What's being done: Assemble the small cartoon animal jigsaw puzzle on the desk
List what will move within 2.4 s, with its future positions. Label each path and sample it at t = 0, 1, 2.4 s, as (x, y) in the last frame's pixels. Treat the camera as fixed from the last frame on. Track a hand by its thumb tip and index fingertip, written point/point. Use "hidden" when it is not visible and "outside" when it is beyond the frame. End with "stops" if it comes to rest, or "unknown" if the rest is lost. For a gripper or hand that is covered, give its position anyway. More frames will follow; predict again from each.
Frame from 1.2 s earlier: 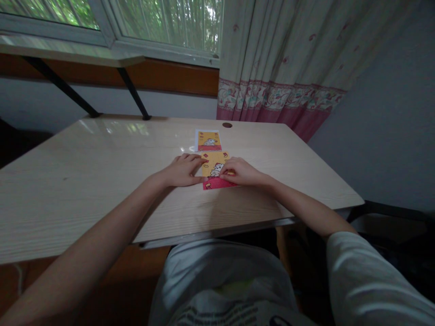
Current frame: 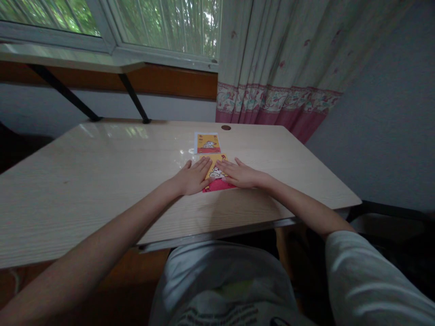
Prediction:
yellow and pink cartoon jigsaw puzzle: (216, 172) (222, 173) (285, 161)
right hand: (221, 180)/(214, 166) (221, 181)/(216, 172) (243, 163)/(236, 156)

